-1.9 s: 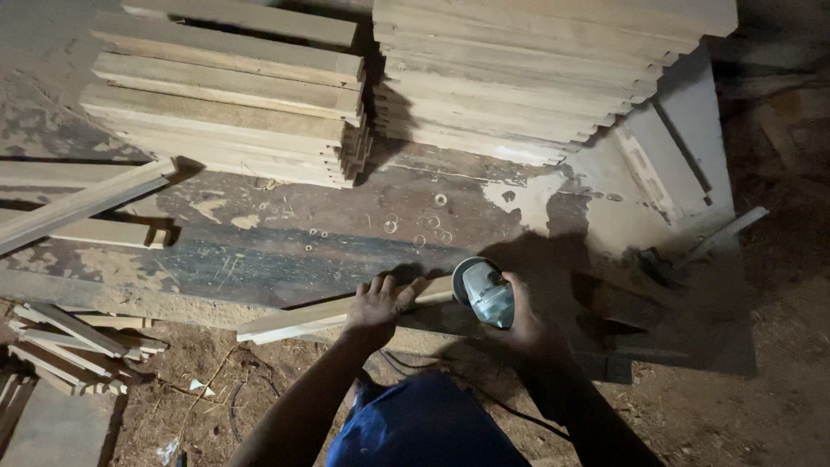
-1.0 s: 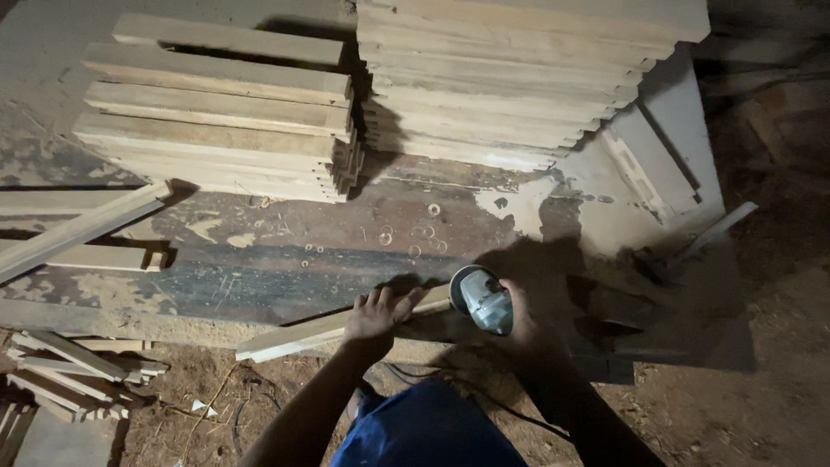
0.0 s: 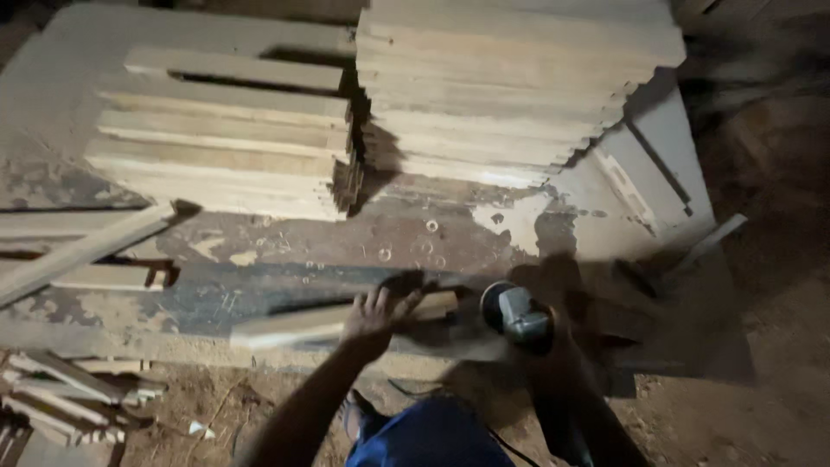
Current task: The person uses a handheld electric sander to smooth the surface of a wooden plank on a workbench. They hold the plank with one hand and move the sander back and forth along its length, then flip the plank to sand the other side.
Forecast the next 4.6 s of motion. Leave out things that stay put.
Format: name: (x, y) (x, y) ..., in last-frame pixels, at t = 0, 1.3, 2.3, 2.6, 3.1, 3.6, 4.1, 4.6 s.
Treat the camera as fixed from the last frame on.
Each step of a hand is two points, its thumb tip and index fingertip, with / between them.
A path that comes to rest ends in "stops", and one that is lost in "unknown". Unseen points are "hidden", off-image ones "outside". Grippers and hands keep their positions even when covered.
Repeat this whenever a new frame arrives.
handheld electric sander: (523, 320) (484, 315) (482, 316) (483, 318) (498, 317) (490, 322) stops
left hand: (389, 320)/(419, 290) (415, 317)/(400, 297) (415, 323)/(399, 301) (415, 322)/(403, 300) (417, 321)/(403, 297) (415, 323)/(403, 302) (413, 327)/(403, 291) (399, 323)/(402, 294)
right hand: (512, 338)/(540, 299) (474, 346)/(495, 298) (473, 348)/(496, 296) (477, 343)/(501, 302) (490, 348)/(507, 307) (481, 346)/(511, 311) (480, 345)/(497, 308) (489, 347)/(511, 305)

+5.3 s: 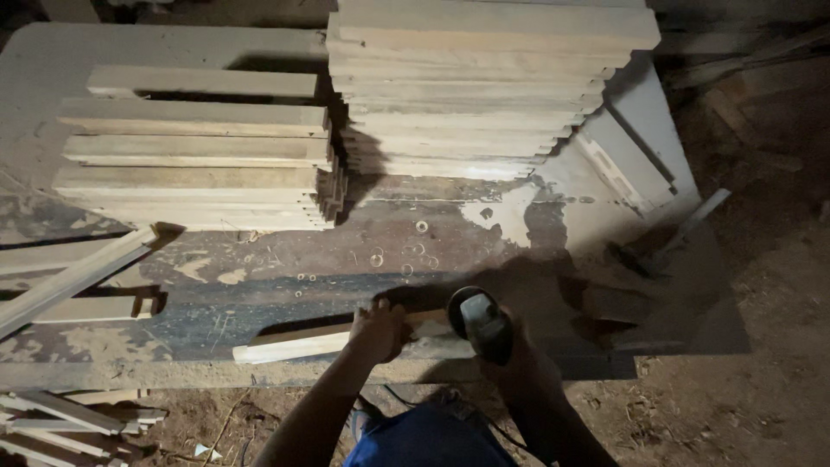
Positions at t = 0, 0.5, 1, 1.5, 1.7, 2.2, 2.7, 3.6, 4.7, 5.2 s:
handheld electric sander: (486, 327) (510, 329) (482, 325) (481, 325) (483, 324) (486, 326) (488, 325) (494, 341) hidden hidden
wooden plank: (345, 339) (348, 341) (342, 345) (343, 345) (346, 342) (346, 343) (346, 345) (359, 342) (409, 363) (14, 317)
left hand: (405, 330)/(396, 311) (398, 344)/(403, 310) (397, 347)/(403, 311) (394, 345)/(406, 308) (394, 345)/(406, 309) (392, 343)/(406, 308) (391, 343)/(405, 307) (391, 348)/(407, 316) (411, 351)/(426, 316) (178, 301)/(169, 252)
right hand: (478, 359)/(503, 311) (505, 355)/(529, 315) (478, 359)/(493, 314) (480, 361)/(498, 310) (480, 358)/(494, 302) (481, 359)/(501, 309) (488, 352)/(506, 309) (507, 351)/(488, 360) (448, 334)/(433, 348) (443, 292)/(444, 284)

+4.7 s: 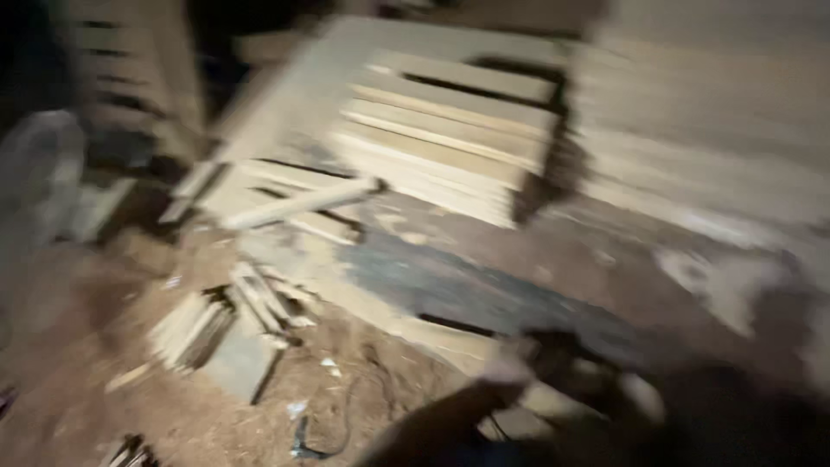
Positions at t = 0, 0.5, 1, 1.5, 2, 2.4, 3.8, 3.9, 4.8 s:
handheld electric sander: hidden hidden hidden hidden (564, 321) (508, 311) (472, 314) (458, 316) (444, 323)
wooden plank: (499, 361) (247, 215) (237, 191) stops
wooden plank: (454, 106) (454, 106) (364, 116) (415, 298) (435, 323) (456, 312) (501, 295) (495, 288) (490, 290)
left hand: (493, 350)/(519, 322) (308, 237)/(313, 195) (373, 127)/(379, 92) (444, 295)/(459, 267) (362, 325)/(357, 321) (374, 330)/(377, 326) (411, 319)/(425, 315) (408, 336)/(406, 309) (369, 313)/(407, 317)
right hand: (540, 347)/(519, 356) (549, 303)/(550, 296) (572, 258)/(604, 233) (568, 324)/(609, 288) (548, 352)/(590, 298) (497, 341)/(527, 291) (469, 346)/(497, 295) (456, 349)/(476, 295) (438, 353)/(463, 300)

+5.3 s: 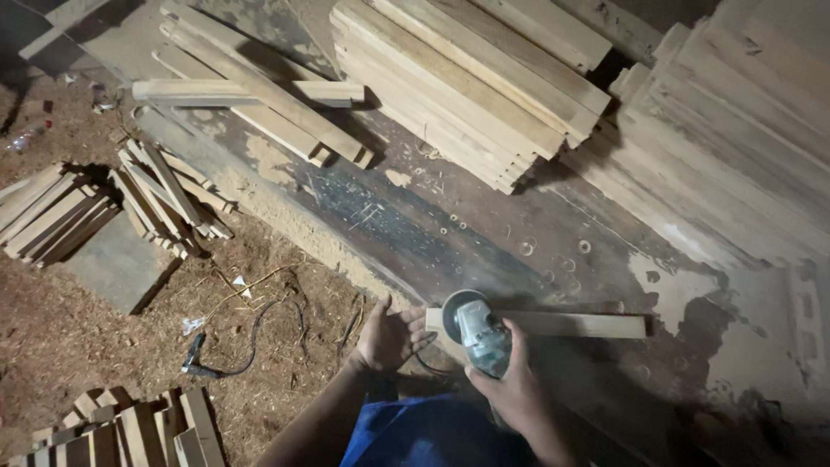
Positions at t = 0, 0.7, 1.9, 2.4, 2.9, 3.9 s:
handheld electric sander: (482, 339) (535, 341) (529, 350) (536, 332) (546, 346) (644, 375)
wooden plank: (538, 323) (533, 321) (536, 322) (540, 320) (531, 325) (518, 329)
left hand: (386, 291)/(429, 309) (388, 292)/(429, 306) (391, 291)/(429, 306) (390, 294)/(423, 308) (394, 300)/(429, 310) (429, 321)/(430, 319)
right hand: (469, 368)/(508, 317) (521, 372)/(563, 330) (516, 381)/(556, 338) (518, 361)/(565, 327) (529, 376)/(571, 336) (623, 401)/(664, 375)

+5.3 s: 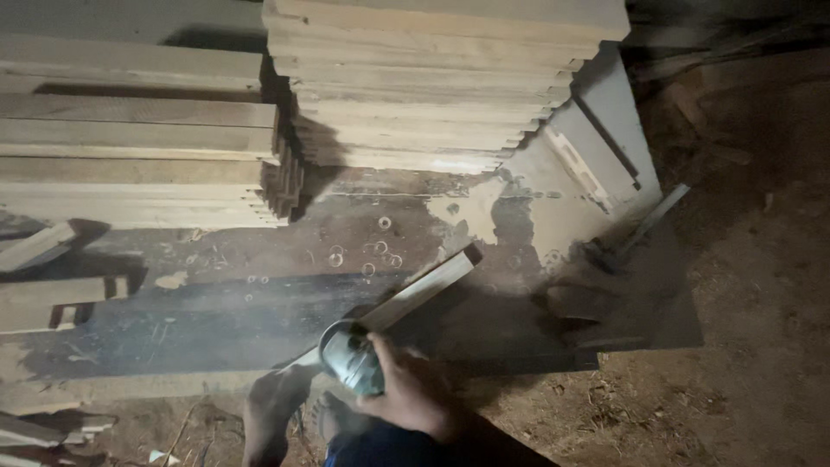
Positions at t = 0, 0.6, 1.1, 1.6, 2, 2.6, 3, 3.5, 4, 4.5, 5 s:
handheld electric sander: (354, 359) (509, 268) (469, 302) (395, 327) (316, 364) (390, 338) (476, 299) (374, 341) (495, 301) (489, 305) (393, 335)
wooden plank: (383, 315) (390, 312) (385, 320) (395, 311) (397, 312) (387, 321) (388, 319) (391, 319) (393, 320) (393, 317) (403, 312)
left hand: (302, 372)/(306, 372) (303, 373)/(308, 370) (303, 383)/(286, 361) (306, 372)/(300, 353) (307, 371)/(305, 360) (294, 374)/(293, 358) (298, 375)/(296, 357) (300, 371)/(293, 352) (303, 370)/(296, 357) (305, 368)/(295, 356) (311, 365)/(304, 356)
right hand: (366, 402)/(377, 336) (504, 299)/(525, 266) (461, 334)/(483, 281) (387, 362)/(411, 300) (314, 402)/(329, 331) (387, 374)/(404, 316) (467, 335)/(500, 297) (376, 378)/(397, 319) (481, 327)/(514, 291) (478, 332)/(508, 294) (390, 370)/(416, 318)

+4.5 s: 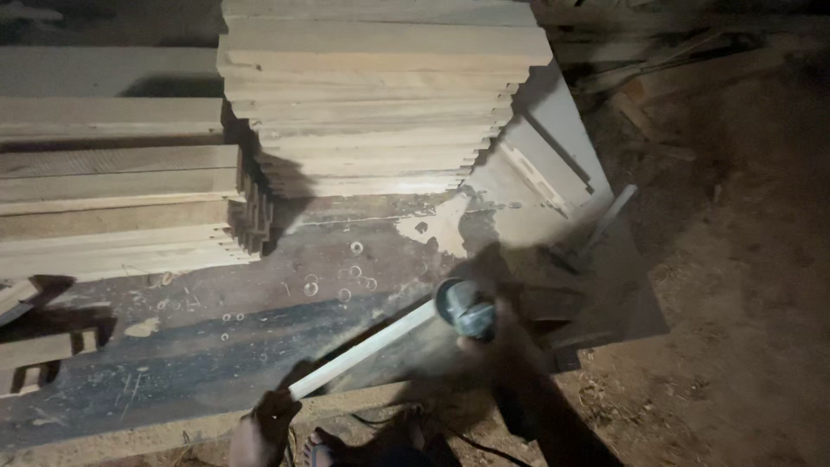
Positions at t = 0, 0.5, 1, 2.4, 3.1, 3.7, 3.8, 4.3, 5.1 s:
handheld electric sander: (471, 313) (381, 356) (462, 319) (384, 330) (274, 412) (380, 330) (386, 327) (310, 380) (443, 291)
wooden plank: (380, 340) (389, 333) (384, 337) (354, 342) (357, 333) (357, 331) (361, 329) (347, 340) (342, 352)
left hand: (296, 404)/(284, 394) (302, 400)/(293, 392) (302, 401)/(302, 392) (280, 428)/(274, 399) (278, 408)/(281, 395) (285, 406)/(281, 386) (287, 404)/(285, 384) (282, 416)/(274, 392) (276, 424)/(271, 396)
right hand: (463, 341)/(487, 300) (382, 392)/(402, 335) (455, 339)/(477, 299) (383, 361)/(394, 300) (284, 450)/(282, 370) (378, 366)/(394, 307) (382, 359)/(399, 300) (317, 416)/(322, 347) (436, 319)/(462, 273)

